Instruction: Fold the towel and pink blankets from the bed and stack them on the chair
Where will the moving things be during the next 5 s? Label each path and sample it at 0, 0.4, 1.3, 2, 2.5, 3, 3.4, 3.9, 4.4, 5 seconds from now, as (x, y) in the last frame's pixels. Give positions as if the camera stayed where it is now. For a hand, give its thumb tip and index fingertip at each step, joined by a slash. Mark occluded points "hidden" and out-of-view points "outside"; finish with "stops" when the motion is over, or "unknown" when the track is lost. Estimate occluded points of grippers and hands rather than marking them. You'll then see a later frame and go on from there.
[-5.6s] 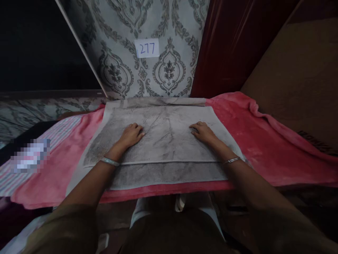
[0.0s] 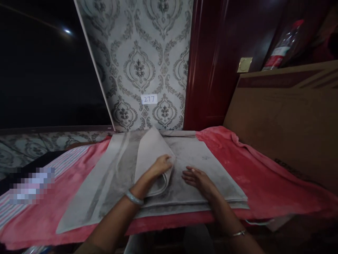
left hand: (172, 165)/(172, 160) (174, 175)/(178, 165) (175, 190)/(185, 179) (183, 194)/(187, 195) (185, 199)/(189, 198) (163, 192)/(164, 177) (158, 163)/(160, 157) (161, 160)/(161, 152) (162, 157)/(160, 150) (159, 148)/(155, 143)
right hand: (190, 168)/(187, 168) (184, 163)/(182, 164) (170, 152)/(168, 141) (175, 155)/(173, 146) (177, 155)/(175, 147) (166, 181)/(166, 166) (158, 195)/(156, 177) (159, 195)/(156, 179) (168, 161)/(169, 153) (167, 159)/(168, 152)

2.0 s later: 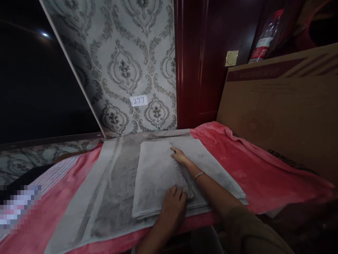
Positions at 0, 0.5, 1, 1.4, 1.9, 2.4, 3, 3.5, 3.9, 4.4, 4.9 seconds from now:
left hand: (181, 197)/(185, 197) (184, 202)/(188, 201) (161, 198)/(160, 181) (153, 167)/(155, 160) (157, 162)/(156, 154) (158, 159)/(155, 153) (154, 151)/(150, 146) (163, 174)/(162, 162) stops
right hand: (171, 156)/(168, 147) (172, 155)/(170, 147) (163, 185)/(162, 169) (155, 202)/(152, 182) (156, 202)/(152, 184) (164, 164)/(164, 155) (163, 162)/(164, 153) (165, 161)/(164, 153) (233, 174)/(228, 171) (245, 184)/(247, 192) (245, 186)/(247, 200)

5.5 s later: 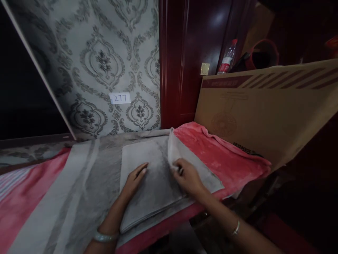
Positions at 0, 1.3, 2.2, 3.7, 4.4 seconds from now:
plain grey plush towel: (157, 176) (151, 178) (152, 173) (150, 173) (152, 164)
left hand: (146, 170)/(149, 164) (141, 154)/(141, 149) (162, 150)/(163, 145) (142, 136)/(140, 133) (117, 179)/(126, 179)
right hand: (175, 171)/(174, 169) (146, 213)/(141, 210) (148, 204)/(142, 182) (151, 205)/(143, 184) (171, 164)/(167, 156)

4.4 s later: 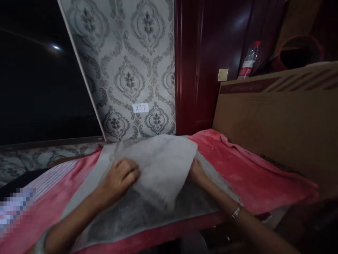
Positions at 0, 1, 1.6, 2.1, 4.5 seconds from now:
plain grey plush towel: (161, 166) (156, 191) (168, 195) (171, 193) (161, 191)
left hand: (132, 174)/(140, 175) (137, 226)/(124, 218) (140, 220)/(122, 207) (143, 222)/(126, 203) unknown
right hand: (184, 170)/(180, 162) (191, 167)/(194, 162) (203, 179)/(208, 167) (152, 199)/(148, 203) (204, 178)/(203, 177)

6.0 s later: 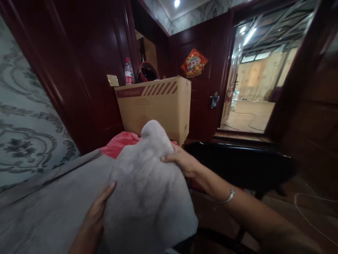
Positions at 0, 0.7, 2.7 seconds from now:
plain grey plush towel: (148, 194) (224, 157) hidden
left hand: (119, 179)/(122, 173) (202, 139)/(200, 136) outside
right hand: (162, 162)/(157, 147) (246, 137)/(245, 125) (165, 191)/(160, 182)

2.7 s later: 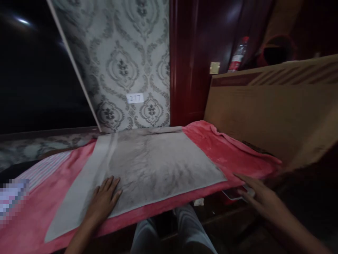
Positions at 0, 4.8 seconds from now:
grey towel with pale striped border: (151, 168) (163, 134)
right hand: (244, 190)/(237, 178) (213, 72)/(213, 80)

